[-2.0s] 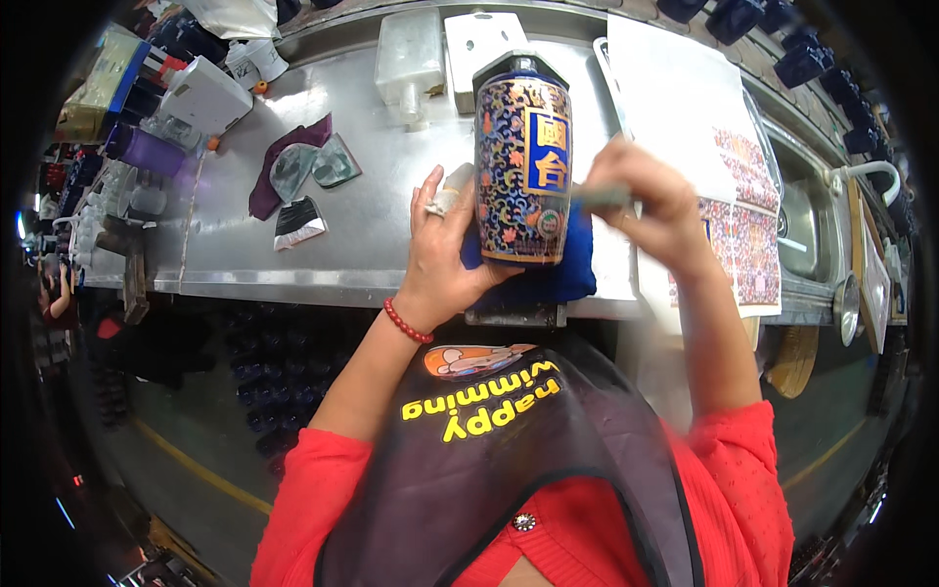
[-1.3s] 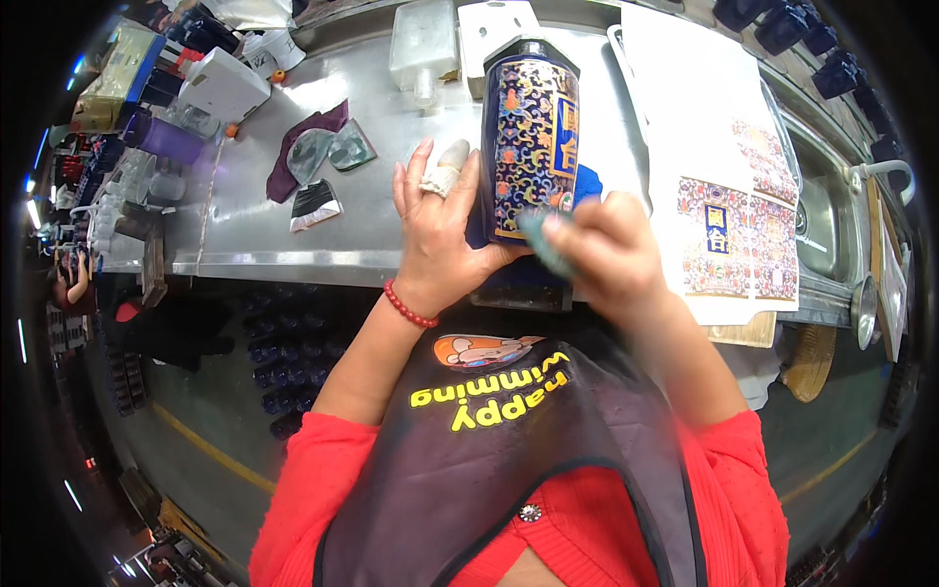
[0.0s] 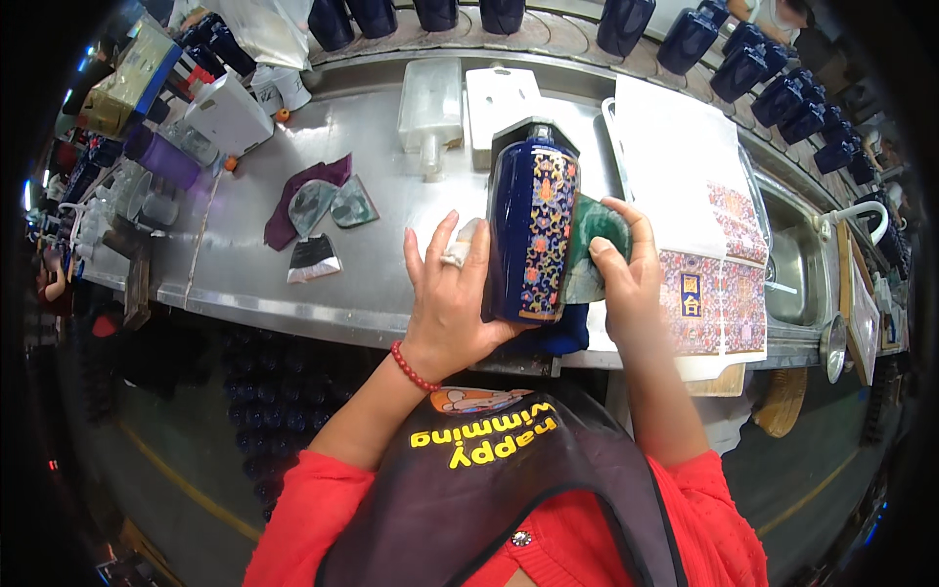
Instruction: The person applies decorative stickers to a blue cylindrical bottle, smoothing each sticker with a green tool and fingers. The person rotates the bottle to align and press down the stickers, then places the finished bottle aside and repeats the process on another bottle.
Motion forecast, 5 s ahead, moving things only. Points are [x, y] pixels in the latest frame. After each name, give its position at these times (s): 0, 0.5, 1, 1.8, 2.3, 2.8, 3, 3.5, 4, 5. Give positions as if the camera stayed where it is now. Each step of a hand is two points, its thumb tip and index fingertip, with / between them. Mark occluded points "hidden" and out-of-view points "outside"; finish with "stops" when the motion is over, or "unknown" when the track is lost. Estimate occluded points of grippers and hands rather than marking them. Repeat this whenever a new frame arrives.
dark blue decorated bottle: [531, 229] [534, 231] [534, 229] [536, 229] [534, 226] [529, 221] [524, 225] [506, 230] [496, 235] [521, 235]
green squeegee card: [594, 247] [589, 207] [584, 195] [612, 275] [566, 333] [609, 314] [626, 310] hidden hidden hidden
floral sticker with gold characters: [737, 220] [737, 220] [737, 220] [737, 220] [737, 220] [737, 220] [737, 220] [737, 220] [741, 204] [676, 164]
left hand: [535, 323]/[481, 226] [538, 323]/[482, 229] [540, 324]/[483, 229] [523, 319]/[481, 220] [517, 294]/[489, 214] [520, 312]/[541, 268] [498, 311]/[512, 267] [476, 322]/[472, 273] [470, 330]/[454, 270] [510, 322]/[478, 250]
right hand: [594, 240]/[601, 205] [589, 192]/[588, 160] [581, 177]/[577, 142] [611, 266]/[618, 228] [573, 350]/[550, 339] [601, 319]/[605, 294] [625, 312]/[629, 282] [739, 204]/[761, 201] [743, 186]/[754, 190] [696, 147]/[703, 148]

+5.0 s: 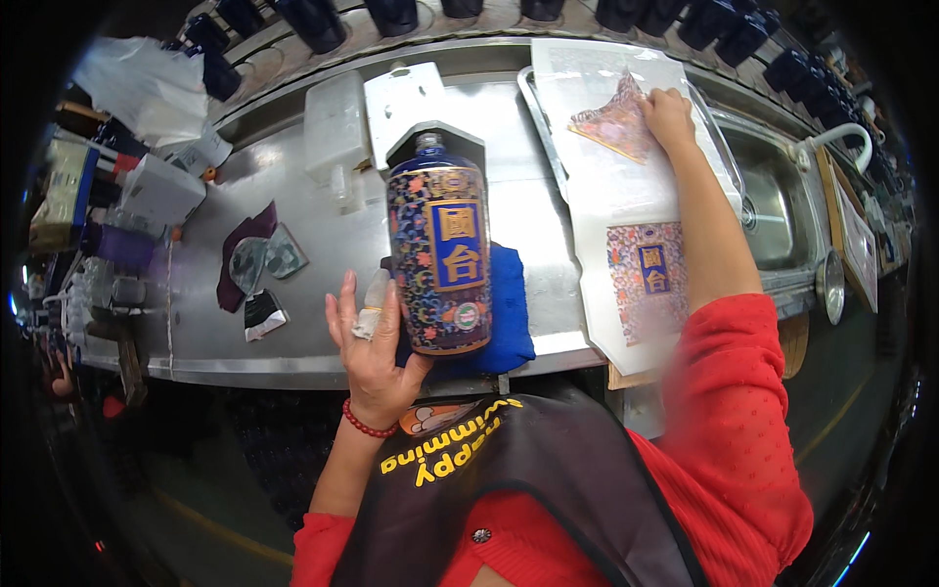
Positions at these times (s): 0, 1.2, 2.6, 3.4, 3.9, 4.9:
dark blue decorated bottle: [440, 252] [413, 289] [450, 251] [447, 250] [450, 248] [434, 256]
floral sticker with gold characters: [615, 123] [377, 373] [357, 284] [350, 263] [359, 257] [346, 293]
left hand: [446, 346]/[397, 280] [360, 288]/[413, 224] [451, 344]/[395, 292] [470, 282]/[423, 191] [467, 280]/[422, 186] [443, 292]/[409, 182]
right hand: [640, 96]/[650, 95] [505, 175]/[545, 172] [535, 200]/[533, 212] [567, 204]/[552, 204] [563, 205]/[548, 209] [551, 195]/[544, 201]

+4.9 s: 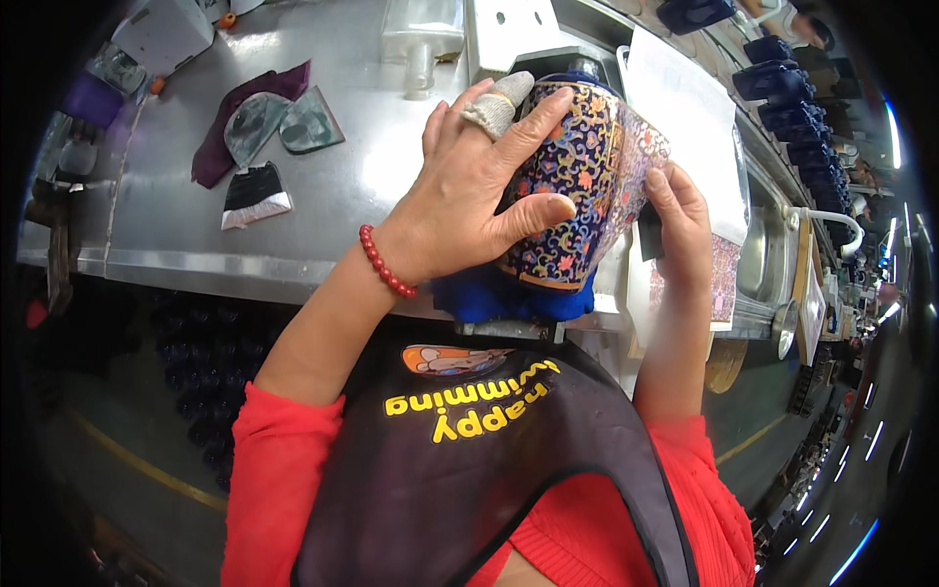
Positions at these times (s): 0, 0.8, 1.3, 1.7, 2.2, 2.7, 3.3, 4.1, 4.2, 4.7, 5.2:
green squeegee card: [650, 232] [646, 226] [640, 181] hidden hidden hidden hidden hidden hidden hidden hidden
left hand: [572, 221]/[560, 95] [560, 247]/[566, 98] [552, 247]/[554, 100] [550, 255]/[549, 109] [559, 253]/[560, 101] [562, 255]/[559, 96] [545, 286]/[545, 127] [551, 275]/[560, 156] [551, 270]/[555, 157] [551, 331]/[555, 239] [537, 340]/[530, 253]
right hand: [651, 168]/[636, 170] [642, 167]/[633, 175] [611, 195]/[640, 135] [572, 240]/[619, 130] [581, 252]/[619, 129] [585, 256]/[625, 127] [582, 287]/[620, 129] unknown

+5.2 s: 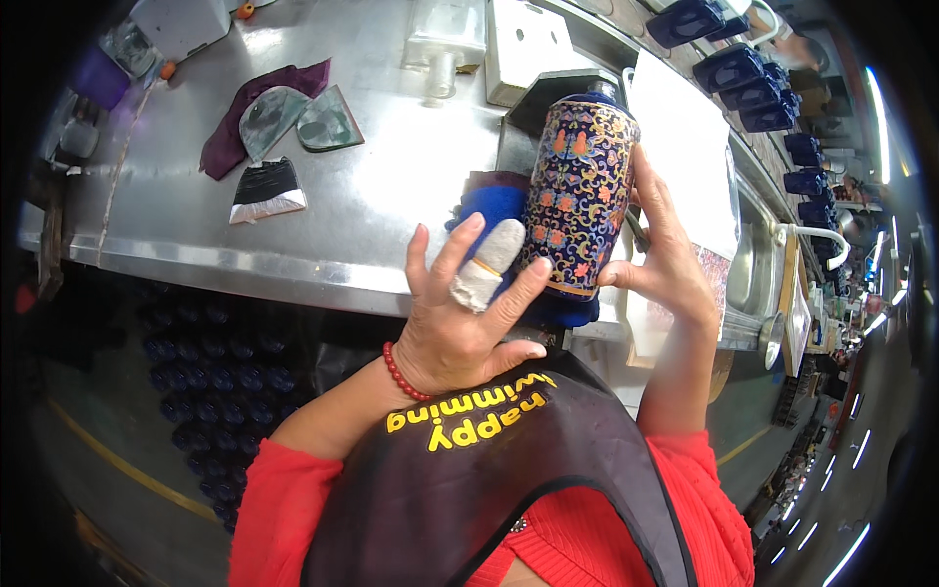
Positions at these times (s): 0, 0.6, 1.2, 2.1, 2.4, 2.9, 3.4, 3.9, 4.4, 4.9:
floral sticker with gold characters: [603, 203] [588, 200] [565, 194] [563, 197] [579, 200] stops
left hand: [549, 348]/[546, 267] [561, 311]/[570, 191] [558, 253]/[560, 134] [526, 300]/[539, 165] [545, 300]/[564, 170] [570, 242]/[561, 106] [571, 240]/[581, 107] [557, 252]/[576, 107] [546, 266]/[576, 109] [523, 276]/[578, 136]
right hand: [589, 295]/[634, 147] [606, 250]/[646, 170] [564, 293]/[609, 189] [574, 276]/[628, 169] [585, 256]/[639, 158] [575, 257]/[627, 141] [578, 263]/[622, 147] [575, 291]/[625, 147] [576, 301]/[627, 143] [574, 302]/[622, 146]

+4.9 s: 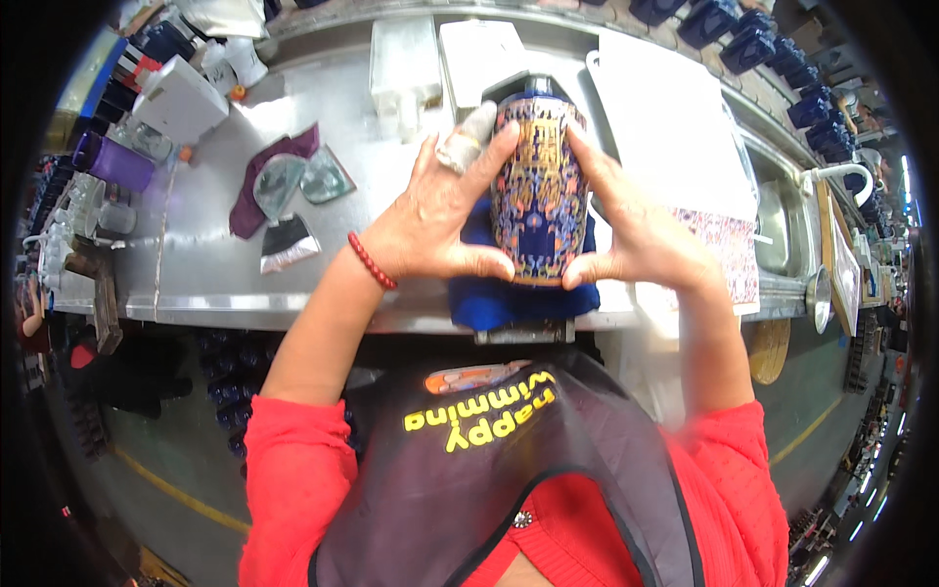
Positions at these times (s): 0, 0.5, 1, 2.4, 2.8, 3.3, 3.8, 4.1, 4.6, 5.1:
floral sticker with gold characters: [538, 191] [533, 195] [530, 194] [523, 191] [518, 187] [504, 183] [510, 186] [516, 187] [519, 184] [520, 175]
left hand: [511, 276]/[520, 134] [518, 267]/[501, 124] unknown
right hand: [563, 292]/[572, 130] [557, 274]/[579, 120] [560, 260]/[578, 115] [559, 281]/[574, 133] [559, 297]/[593, 170] [554, 302]/[563, 240] [553, 307]/[562, 243] [551, 309]/[560, 244] stops

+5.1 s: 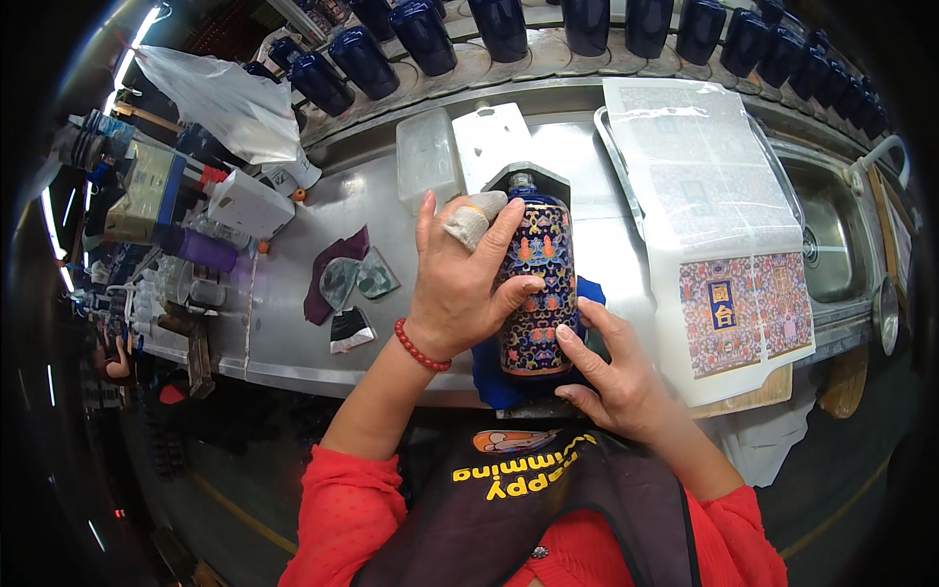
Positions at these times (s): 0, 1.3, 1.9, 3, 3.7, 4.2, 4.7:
floral sticker with gold characters: [515, 271] [517, 281] [510, 290] [546, 280] [550, 286] [553, 276] [546, 274]
left hand: [545, 288]/[518, 204] [551, 313]/[523, 218] [530, 351]/[500, 263] [517, 365]/[476, 296] [539, 381]/[478, 283] [557, 348]/[520, 271] [558, 364]/[503, 269]
right hand: [565, 392]/[559, 331] [568, 391]/[562, 331] [614, 287]/[603, 248] [610, 308]/[606, 260] [583, 291]/[563, 233] [564, 287]/[531, 221] [562, 284]/[524, 214]

